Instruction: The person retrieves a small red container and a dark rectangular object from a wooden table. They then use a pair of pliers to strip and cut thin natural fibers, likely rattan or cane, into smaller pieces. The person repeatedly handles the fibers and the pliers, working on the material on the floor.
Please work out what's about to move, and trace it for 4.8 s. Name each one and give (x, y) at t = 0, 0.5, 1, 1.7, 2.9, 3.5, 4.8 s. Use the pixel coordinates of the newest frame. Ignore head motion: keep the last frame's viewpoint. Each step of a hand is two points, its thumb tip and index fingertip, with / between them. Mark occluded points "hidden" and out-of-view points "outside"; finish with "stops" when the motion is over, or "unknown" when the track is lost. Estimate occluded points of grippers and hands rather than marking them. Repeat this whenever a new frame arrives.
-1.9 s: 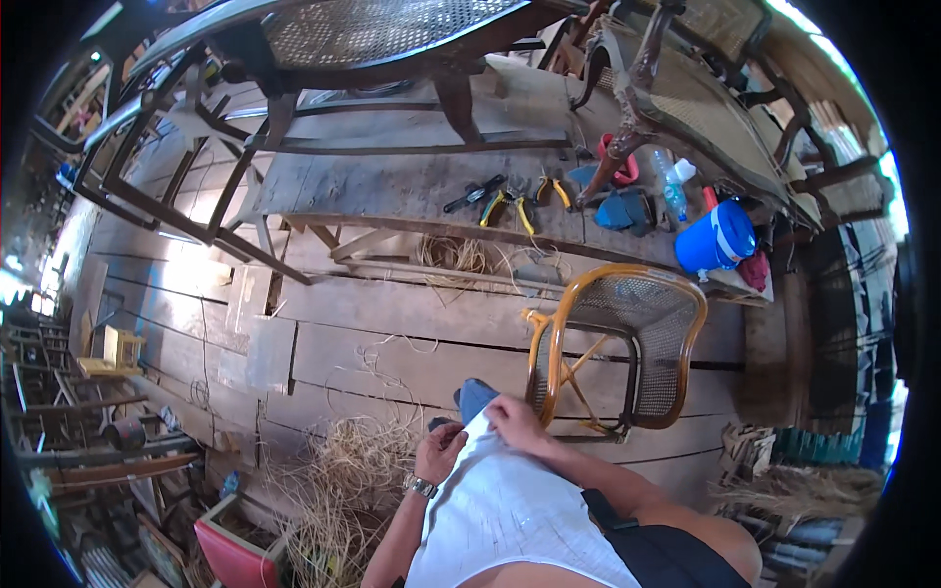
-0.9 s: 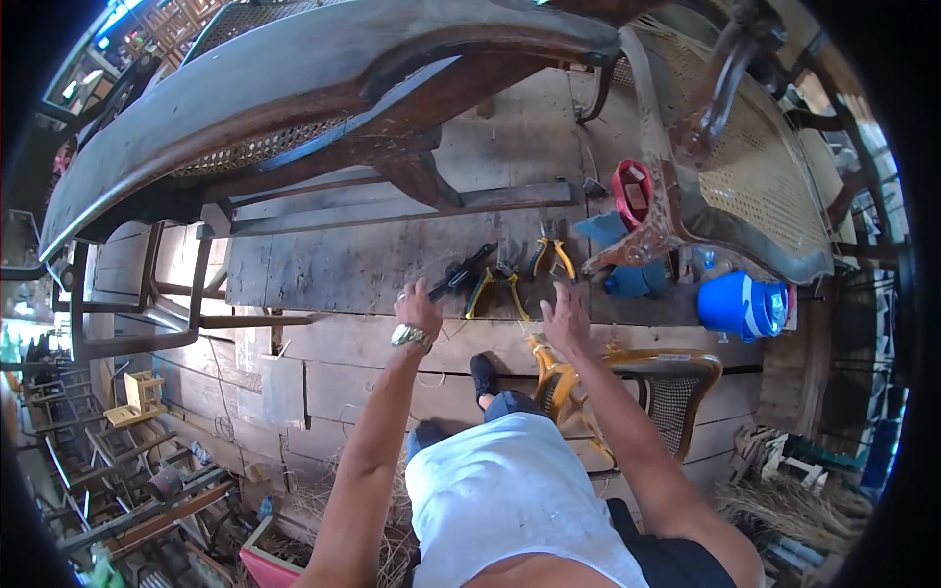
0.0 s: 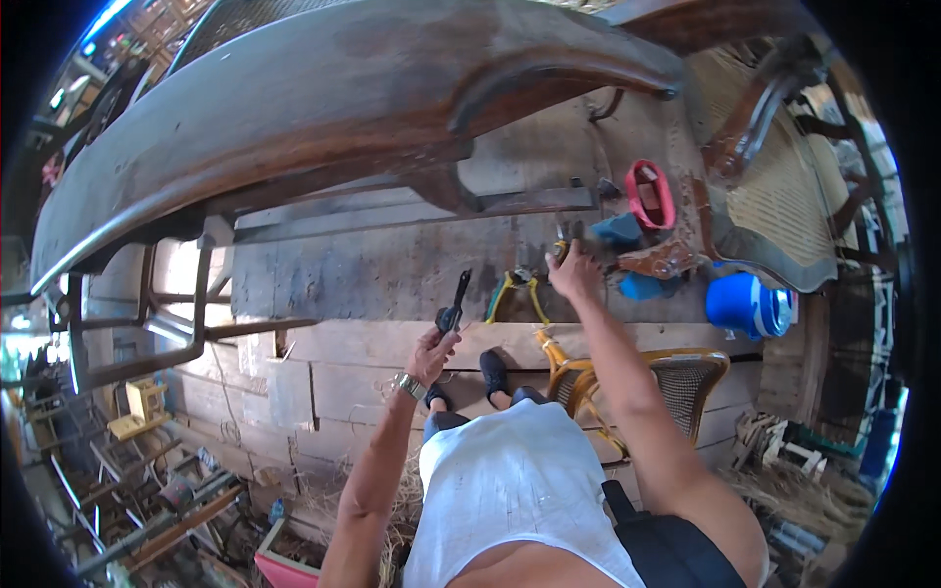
black metal spokeshave: (448, 316) (387, 385) (396, 358) (400, 356) (395, 346) (404, 352) (410, 362)
orange and black pliers: (562, 250) (564, 231) (541, 302) (441, 376) (434, 350) (445, 353) (445, 355)
left hand: (455, 336)/(454, 343) (396, 392)/(380, 399) (404, 357)/(417, 358) (405, 364)/(404, 349) (405, 352)/(403, 331) (402, 349)/(410, 336) (415, 364)/(416, 346)
right hand: (553, 259)/(576, 242) (568, 248)/(568, 222) (541, 308)/(537, 297) (446, 383)/(445, 373) (449, 364)/(451, 349) (469, 367)/(463, 338) (472, 346)/(451, 313)

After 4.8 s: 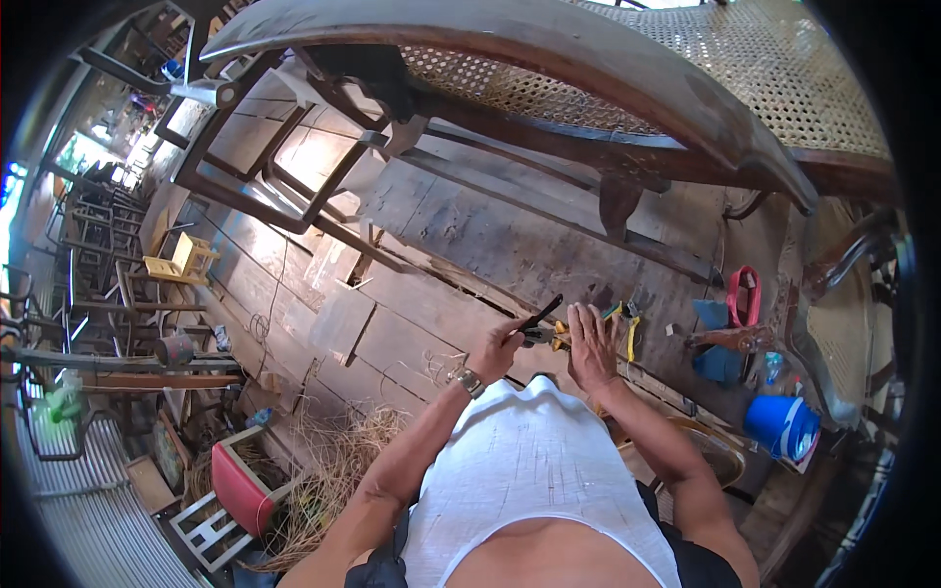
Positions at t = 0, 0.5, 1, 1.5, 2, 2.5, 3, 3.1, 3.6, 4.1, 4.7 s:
black metal spokeshave: (528, 328) (485, 303) (505, 316) (527, 325) (539, 326) (522, 329) (515, 326) (519, 326) (514, 321) (487, 339) (480, 332)
orange and black pliers: (559, 337) (581, 284) (578, 268) (578, 268) (578, 268) (578, 268) (578, 268) (578, 268) (578, 268) (584, 267) (585, 285)
left hand: (520, 336)/(526, 323) (483, 320)/(485, 306) (498, 338)/(499, 312) (511, 345)/(518, 317) (522, 353)/(530, 319) (512, 343)/(521, 333) (506, 339)/(513, 326) (508, 339)/(516, 324) (502, 349)/(498, 329) (476, 369)/(463, 354) (479, 352)/(469, 333)
right hand: (574, 345)/(576, 307) (571, 289)/(592, 281) (510, 322)/(505, 331) (526, 326)/(525, 332) (536, 338)/(537, 342) (535, 331)/(537, 351) (530, 329)/(533, 348) (535, 327)/(537, 347) (560, 290)/(560, 298) (569, 270)/(597, 260) (578, 285)/(583, 281)

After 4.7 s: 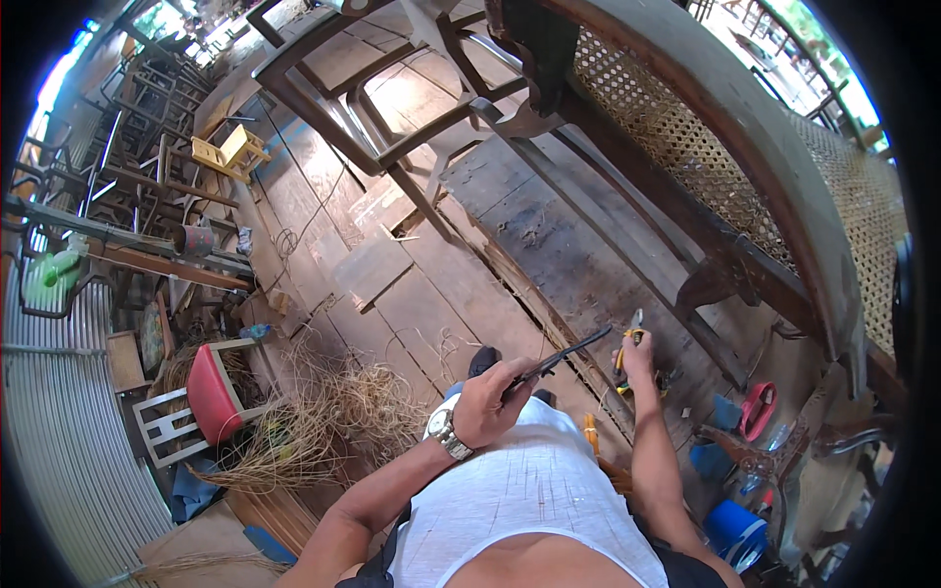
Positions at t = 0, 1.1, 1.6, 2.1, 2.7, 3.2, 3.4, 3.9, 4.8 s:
black metal spokeshave: (541, 367) (541, 311) (540, 320) (567, 350) (564, 361) (557, 362) (555, 355) (553, 357) (564, 409)
orange and black pliers: (632, 340) (571, 365) (637, 332) stops
left hand: (531, 385)/(531, 365) (522, 317)/(533, 315) (528, 326)/(528, 317) (536, 361)/(555, 348) (539, 377)/(555, 361) (540, 374)/(547, 363) (537, 370)/(541, 358) (534, 365)/(545, 357) (530, 417)/(537, 399)
right hand: (625, 337)/(631, 333) (562, 372)/(571, 370) (616, 332)/(627, 332) (559, 361)/(556, 371) (558, 369)/(561, 388) (554, 372)/(557, 376) (552, 368)/(558, 375) (566, 368)/(560, 374) (570, 409)/(573, 393)

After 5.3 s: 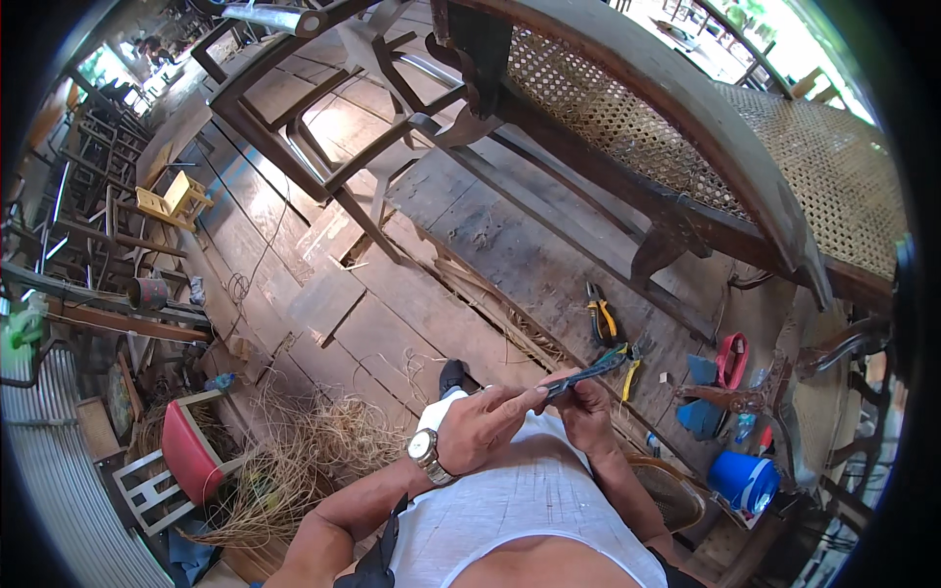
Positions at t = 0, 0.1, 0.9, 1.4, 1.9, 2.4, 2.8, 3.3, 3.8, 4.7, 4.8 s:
black metal spokeshave: (556, 388) (556, 390) (554, 389) (566, 396) (573, 382) (570, 414) (564, 438) (561, 422) (535, 365) (526, 373) (527, 373)
left hand: (515, 414)/(544, 389) (515, 418)/(544, 389) (511, 422)/(541, 396) (543, 421)/(536, 370) (537, 417)/(557, 391) (537, 427)/(547, 396) (517, 432)/(512, 382) (514, 416)/(539, 404) (514, 385)/(515, 369) (510, 388)/(509, 376) (511, 387)/(509, 376)
right hand: (557, 392)/(550, 385) (557, 394)/(548, 388) (551, 397)/(541, 385) (575, 392)/(569, 379) (572, 389)/(565, 379) (581, 403)/(580, 393) (591, 459)/(584, 420) (580, 432)/(571, 399) (552, 375)/(546, 367) (544, 387)/(534, 376) (545, 385)/(534, 376)

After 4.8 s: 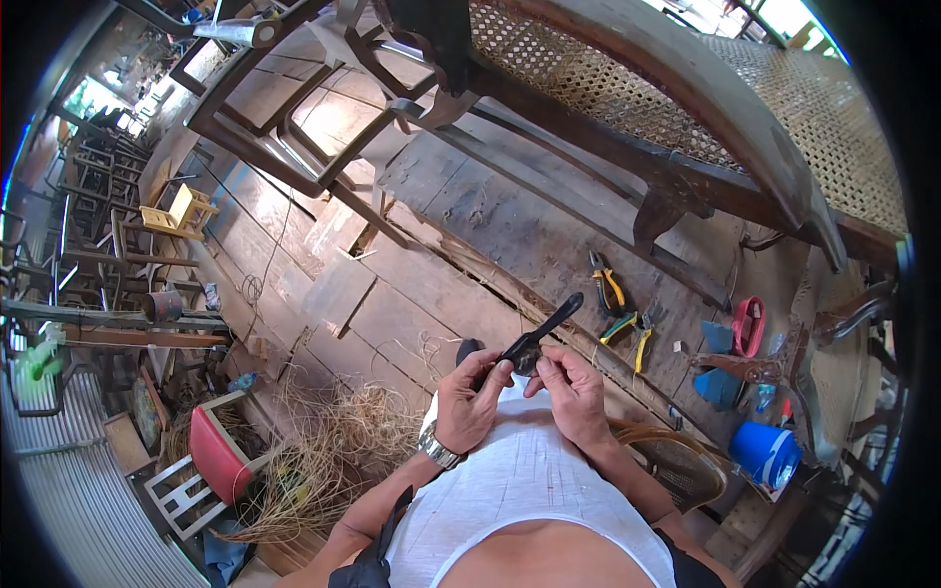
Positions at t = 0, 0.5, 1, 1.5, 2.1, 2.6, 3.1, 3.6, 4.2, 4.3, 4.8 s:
black metal spokeshave: (523, 351) (522, 359) (529, 361) (545, 401) (564, 370) (564, 349) (553, 364) (556, 360) (545, 367) (545, 367) (538, 340)
left hand: (507, 367)/(505, 356) (507, 376)/(506, 366) (506, 381)/(501, 357) (525, 413)/(517, 387) (527, 391)/(546, 370) (524, 390)/(551, 342) (527, 382)/(528, 358) (522, 383)/(537, 357) (523, 385)/(513, 353) (523, 385)/(515, 354) (522, 353)/(521, 342)
right hand: (542, 363)/(531, 354) (542, 368)/(532, 364) (536, 364)/(534, 353) (561, 396)/(557, 380) (560, 373)/(561, 356) (558, 364)/(555, 348) (561, 362)/(558, 346) (559, 362)/(554, 348) (555, 366)/(554, 352) (555, 366)/(554, 352) (552, 345)/(544, 345)

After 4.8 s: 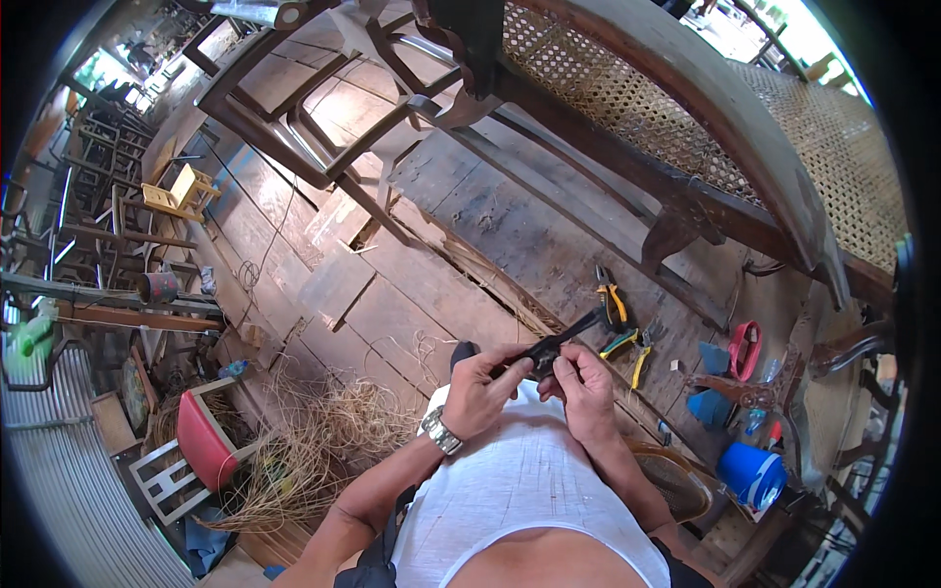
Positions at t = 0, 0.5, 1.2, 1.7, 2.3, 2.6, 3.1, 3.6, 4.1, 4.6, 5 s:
black metal spokeshave: (544, 353) (542, 361) (544, 363) (574, 392) (568, 394) (565, 396) (564, 387) (557, 367) (542, 361) stops
left hand: (528, 366)/(527, 354) (526, 378)/(523, 364) (529, 379)/(530, 363) (537, 423)/(565, 396) (549, 426)/(528, 354) (547, 427)/(537, 372) (542, 411)/(544, 388) (538, 392)/(539, 370) (527, 378)/(525, 366) (523, 377)/(519, 365) (522, 382)/(516, 367)
right hand: (558, 359)/(550, 358) (558, 369)/(548, 366) (556, 370)/(548, 361) (567, 392)/(569, 378) (575, 392)/(571, 375) (569, 394)/(567, 375) (566, 392)/(563, 371) (570, 372)/(566, 366) (558, 365)/(559, 369) (553, 365)/(552, 367) (548, 367)/(542, 362)

